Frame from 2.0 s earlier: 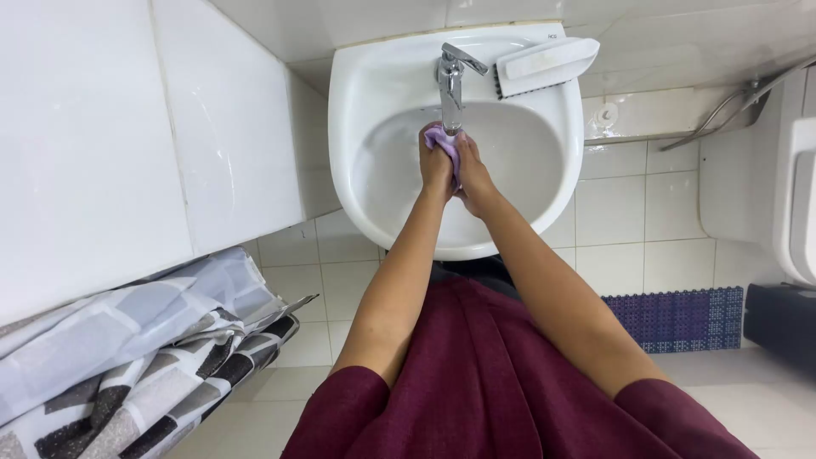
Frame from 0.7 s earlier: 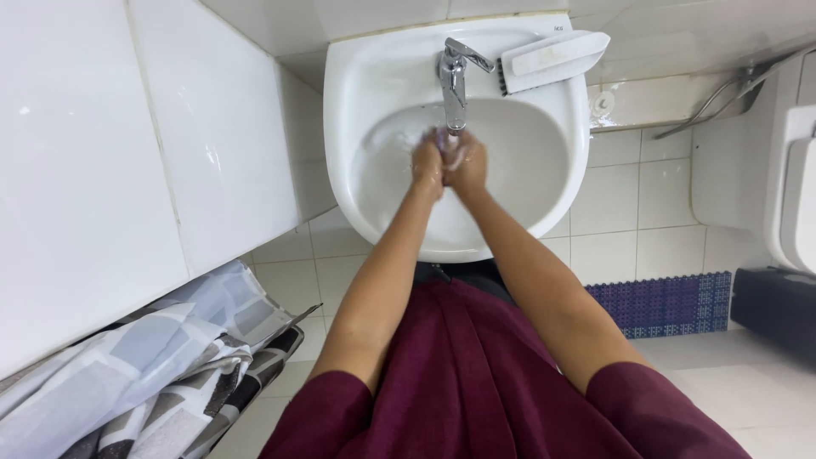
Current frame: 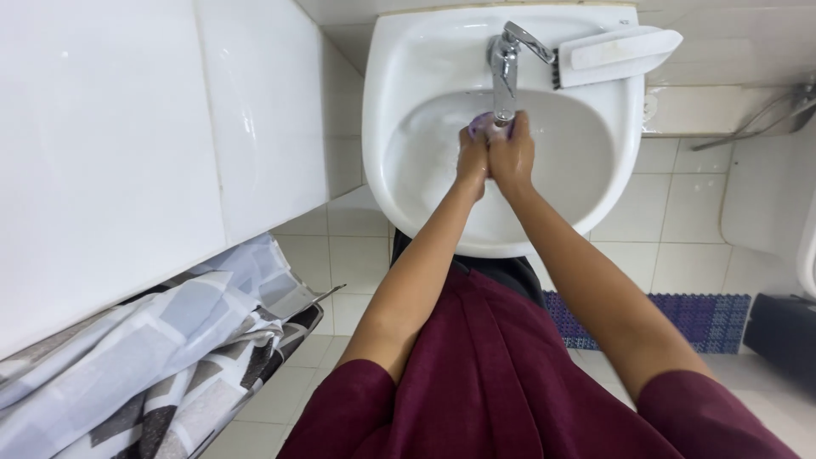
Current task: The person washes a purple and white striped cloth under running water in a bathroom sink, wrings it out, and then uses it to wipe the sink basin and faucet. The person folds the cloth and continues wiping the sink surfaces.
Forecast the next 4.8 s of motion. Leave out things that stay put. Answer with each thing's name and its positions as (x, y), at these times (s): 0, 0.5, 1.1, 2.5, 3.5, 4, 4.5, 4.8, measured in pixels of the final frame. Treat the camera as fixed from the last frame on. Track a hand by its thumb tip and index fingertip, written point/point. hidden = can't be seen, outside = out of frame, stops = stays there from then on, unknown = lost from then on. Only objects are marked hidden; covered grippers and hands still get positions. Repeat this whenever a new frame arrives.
purple and white striped cloth: (487, 126) (494, 140) (485, 126) (491, 150) (488, 168) (488, 154) (484, 169) (475, 177)
left hand: (483, 125)/(477, 123) (473, 121)/(491, 128) (474, 117)/(490, 120) (477, 127)/(486, 139) (480, 141)/(477, 142) (457, 148)/(467, 141) (494, 147)/(489, 144) (482, 166)/(483, 141)
right hand: (497, 117)/(506, 121) (490, 132)/(497, 133) (490, 122)/(494, 119) (494, 139)/(494, 152) (508, 151)/(500, 154) (498, 125)/(492, 120) (539, 130)/(529, 117) (490, 149)/(471, 149)

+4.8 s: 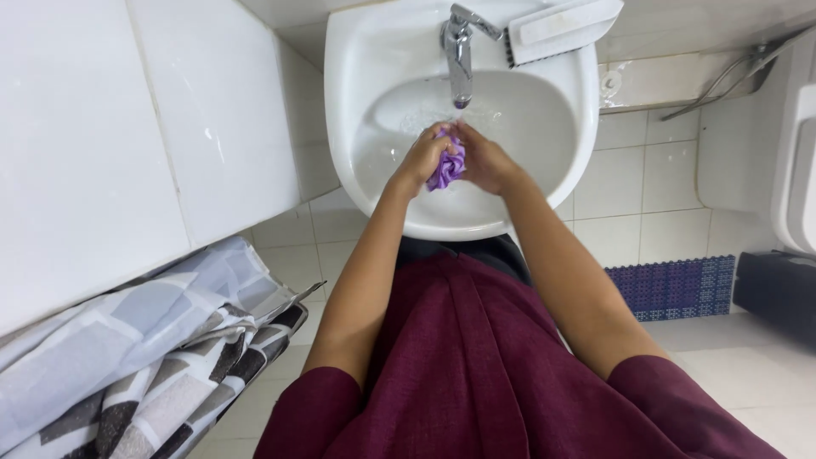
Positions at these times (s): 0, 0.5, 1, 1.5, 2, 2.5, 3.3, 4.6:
purple and white striped cloth: (447, 161) (444, 145) (454, 127) (464, 139) (460, 146) (424, 139) (479, 144) (406, 151)
left hand: (453, 149)/(451, 125) (442, 117)/(448, 134) (437, 110)/(449, 111) (454, 119)/(451, 121) (445, 118)/(465, 123) (407, 121)/(419, 112) (428, 146)/(406, 124) (413, 153)/(410, 137)
right hand: (458, 131)/(440, 134) (493, 116)/(481, 124) (452, 109)/(445, 110) (470, 110)/(449, 118) (475, 118)/(477, 114) (469, 62)/(472, 54) (463, 109)/(472, 127) (491, 144)/(483, 150)

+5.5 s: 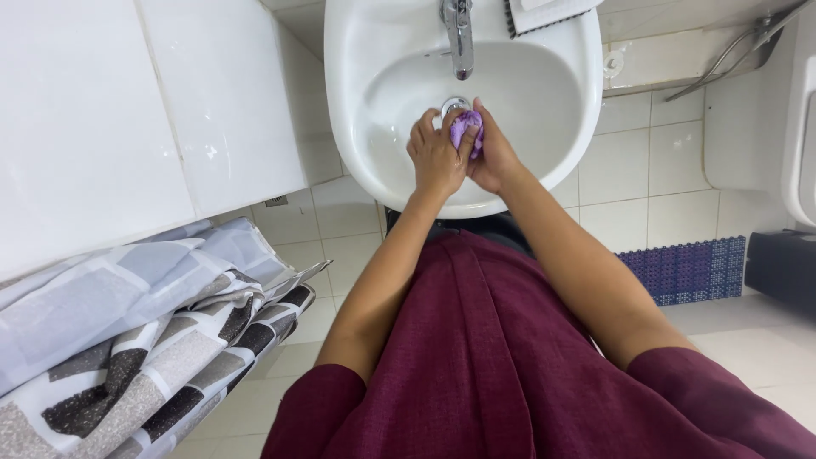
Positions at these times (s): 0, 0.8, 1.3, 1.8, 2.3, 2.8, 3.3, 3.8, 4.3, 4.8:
purple and white striped cloth: (467, 131) (455, 130) (492, 146) (668, 235) (756, 226) (625, 144) (573, 140) (673, 141) (713, 167) (616, 123)
white scrub brush: (551, 11) (540, 1) (580, 84) (694, 205) (736, 198) (600, 140) (529, 94) (529, 65) (529, 65) hidden
left hand: (473, 128)/(454, 112) (451, 141)/(442, 115) (501, 126)/(493, 129) (706, 229)/(693, 215) (792, 217)/(773, 205) (638, 135)/(622, 129) (578, 131)/(569, 132) (689, 144)/(670, 112) (668, 158)/(661, 137) (613, 99)/(607, 109)
right hand: (478, 103)/(452, 118) outside (596, 96)/(607, 65) (751, 224)/(778, 200) outside (652, 144)/(648, 142) (567, 98)/(566, 92) (675, 121)/(662, 123) (751, 175)/(756, 169) (670, 86)/(684, 75)

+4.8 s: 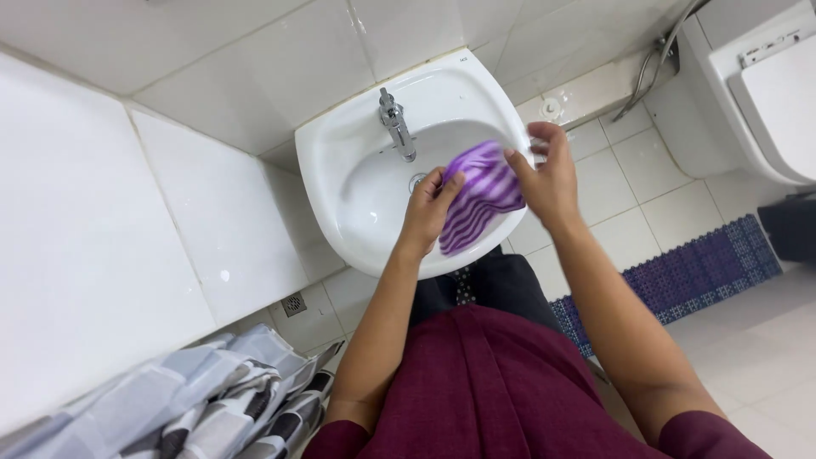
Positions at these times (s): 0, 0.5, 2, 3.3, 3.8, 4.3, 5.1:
purple and white striped cloth: (478, 194) (456, 190) (433, 166) (419, 194) (419, 184) (426, 186) (429, 177)
left hand: (464, 179)/(471, 184) (405, 160)/(407, 177) (359, 192)/(341, 145) (416, 173)/(412, 150) (405, 156)/(402, 154) (395, 159)/(410, 155) (409, 169)/(421, 171)
right hand: (502, 158)/(515, 144) (496, 175)/(492, 159) (527, 126)/(526, 121) (431, 162)/(425, 163) (422, 145)/(412, 144) (424, 157)/(424, 161) (423, 162)/(418, 163)

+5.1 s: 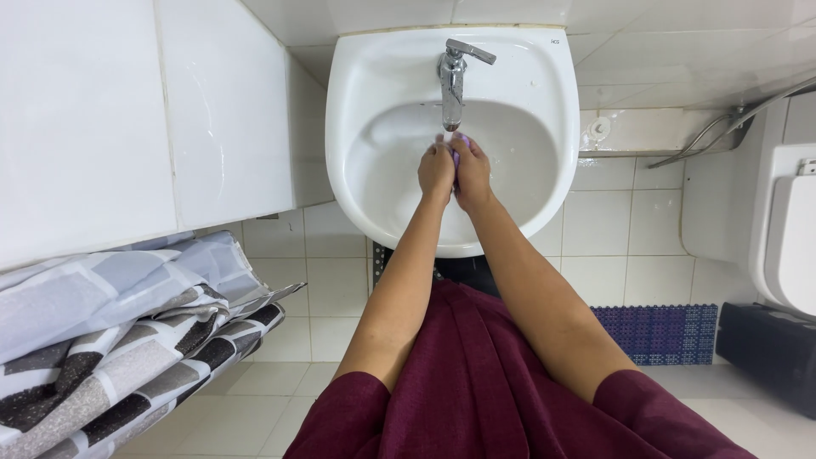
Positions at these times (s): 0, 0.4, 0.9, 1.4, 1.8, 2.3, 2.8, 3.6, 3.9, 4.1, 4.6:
purple and white striped cloth: (456, 156) (464, 134) (459, 150) (440, 143) (459, 145) (448, 144) (466, 149) (452, 132) (447, 133) (445, 136) (471, 126)
left hand: (440, 139)/(450, 146) (437, 137)/(438, 124) (443, 145)/(442, 130) (403, 139)/(416, 129) (445, 130)/(444, 123) (432, 129)/(441, 131) (447, 127)/(457, 132) (445, 120)/(454, 121) (442, 119)/(450, 133) (437, 121)/(442, 121) (439, 124)/(453, 140)
right hand: (459, 139)/(452, 137) (450, 135)/(449, 131) (462, 118)/(445, 129) (454, 113)/(436, 115) (464, 128)/(445, 128) (443, 117)/(444, 129) (462, 124)/(462, 133) (449, 119)/(458, 118) (455, 111)/(455, 123) (449, 120)/(455, 127) (458, 123)/(459, 128)

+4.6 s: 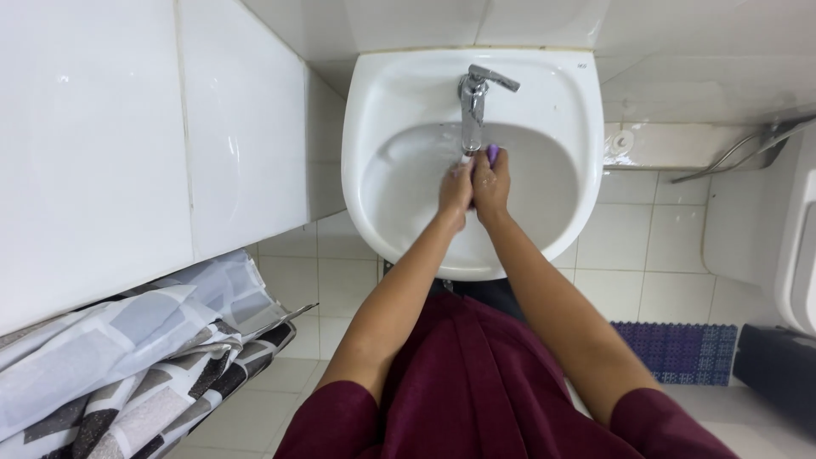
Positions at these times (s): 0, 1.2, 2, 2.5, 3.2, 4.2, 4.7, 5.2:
purple and white striped cloth: (488, 158) (473, 165) (464, 183) (482, 153) (454, 178) (445, 185) (453, 193) (459, 181)
left hand: (456, 153)/(469, 169) (450, 153)/(461, 159) (453, 156)/(463, 172) (468, 155)/(474, 153) (445, 158)/(457, 169) (442, 182)/(442, 178) (444, 170)/(440, 167) (455, 158)/(468, 171)
right hand: (475, 157)/(476, 161) (471, 158)/(477, 159) (460, 143)/(465, 144) (457, 159)/(463, 149) (454, 155)/(464, 155) (455, 197)/(458, 190) (466, 169)/(468, 185) (462, 150)/(460, 163)

